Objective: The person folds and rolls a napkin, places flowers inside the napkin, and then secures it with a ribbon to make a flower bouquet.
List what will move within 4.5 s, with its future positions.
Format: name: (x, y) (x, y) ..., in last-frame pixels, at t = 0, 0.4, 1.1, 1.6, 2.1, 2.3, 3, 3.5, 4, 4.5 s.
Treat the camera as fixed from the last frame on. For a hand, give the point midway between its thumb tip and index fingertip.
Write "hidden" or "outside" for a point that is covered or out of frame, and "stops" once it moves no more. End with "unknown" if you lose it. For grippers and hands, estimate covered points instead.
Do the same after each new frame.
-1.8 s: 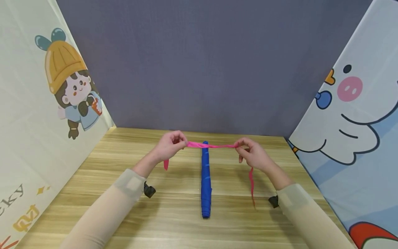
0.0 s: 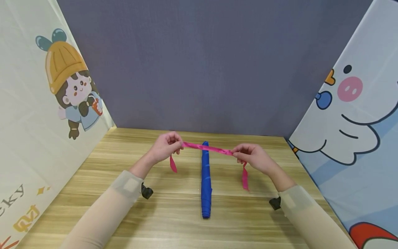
pink ribbon: (212, 149) (212, 152) (211, 154) (211, 150) (211, 146) (212, 147) (210, 142) (209, 141) (210, 144) (211, 150)
left hand: (183, 145) (184, 148) (188, 152) (193, 151) (196, 147) (197, 146) (194, 142) (197, 140) (199, 146) (204, 155)
right hand: (235, 155) (235, 158) (232, 158) (230, 154) (229, 148) (229, 146) (226, 142) (220, 142) (217, 146) (210, 153)

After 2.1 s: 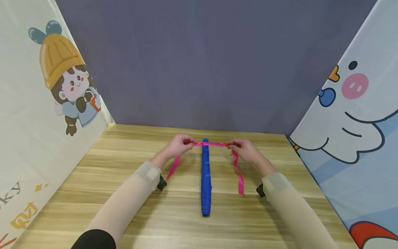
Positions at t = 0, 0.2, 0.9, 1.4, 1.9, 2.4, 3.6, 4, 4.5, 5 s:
pink ribbon: (211, 144) (212, 144) (210, 139) (209, 138) (210, 141) (211, 148) (210, 156) (211, 158) (212, 161) (211, 164)
left hand: (196, 145) (197, 143) (194, 140) (197, 138) (199, 143) (204, 152) (206, 160) (206, 161) (205, 167) (205, 169)
right hand: (230, 146) (229, 144) (226, 140) (220, 139) (218, 144) (210, 151) (209, 159) (209, 162) (210, 167) (210, 169)

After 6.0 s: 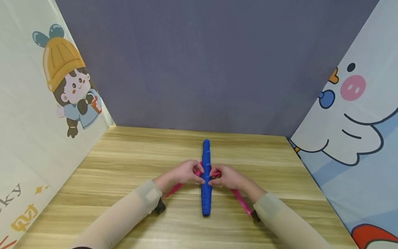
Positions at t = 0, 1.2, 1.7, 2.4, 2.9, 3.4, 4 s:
pink ribbon: (213, 174) (213, 183) (212, 173) stops
left hand: (205, 180) (204, 189) (191, 176) (185, 170) stops
right hand: (212, 182) (210, 191) (226, 178) (234, 171) (235, 171) (242, 174) (250, 174)

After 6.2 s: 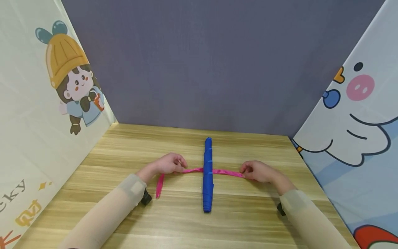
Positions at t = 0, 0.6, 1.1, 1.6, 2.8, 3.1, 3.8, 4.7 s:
pink ribbon: (214, 172) (214, 171) (214, 171) (214, 171) (214, 171) (214, 170) (211, 157) (210, 155)
left hand: (187, 170) (180, 162) (173, 159) (166, 155) (187, 139) (198, 138) (212, 144) (213, 142)
right hand: (244, 177) (252, 171) (265, 172) (268, 165) (254, 148) (244, 147) (216, 141) (217, 144)

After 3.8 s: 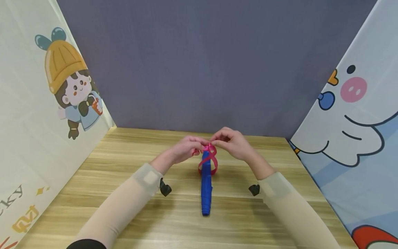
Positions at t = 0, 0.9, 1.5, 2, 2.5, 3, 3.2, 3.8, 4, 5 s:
pink ribbon: (209, 159) (208, 157) (208, 161) (208, 163) (208, 164) (208, 168) (208, 169) (207, 169) (207, 169) (210, 164)
left hand: (210, 147) (210, 145) (202, 140) (199, 141) (201, 144) (192, 151) (185, 155) (178, 159) (177, 158) (204, 146)
right hand: (214, 143) (214, 147) (220, 151) (224, 149) (223, 146) (228, 148) (232, 150) (240, 157) (241, 157) (230, 147)

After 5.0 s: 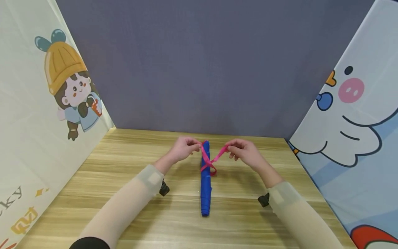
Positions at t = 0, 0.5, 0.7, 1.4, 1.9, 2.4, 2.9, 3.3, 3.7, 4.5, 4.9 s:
left hand: (203, 147) (205, 150) (208, 151) (210, 154) (210, 162) (210, 166) (209, 171) (210, 167) (210, 166) (212, 172) (212, 169)

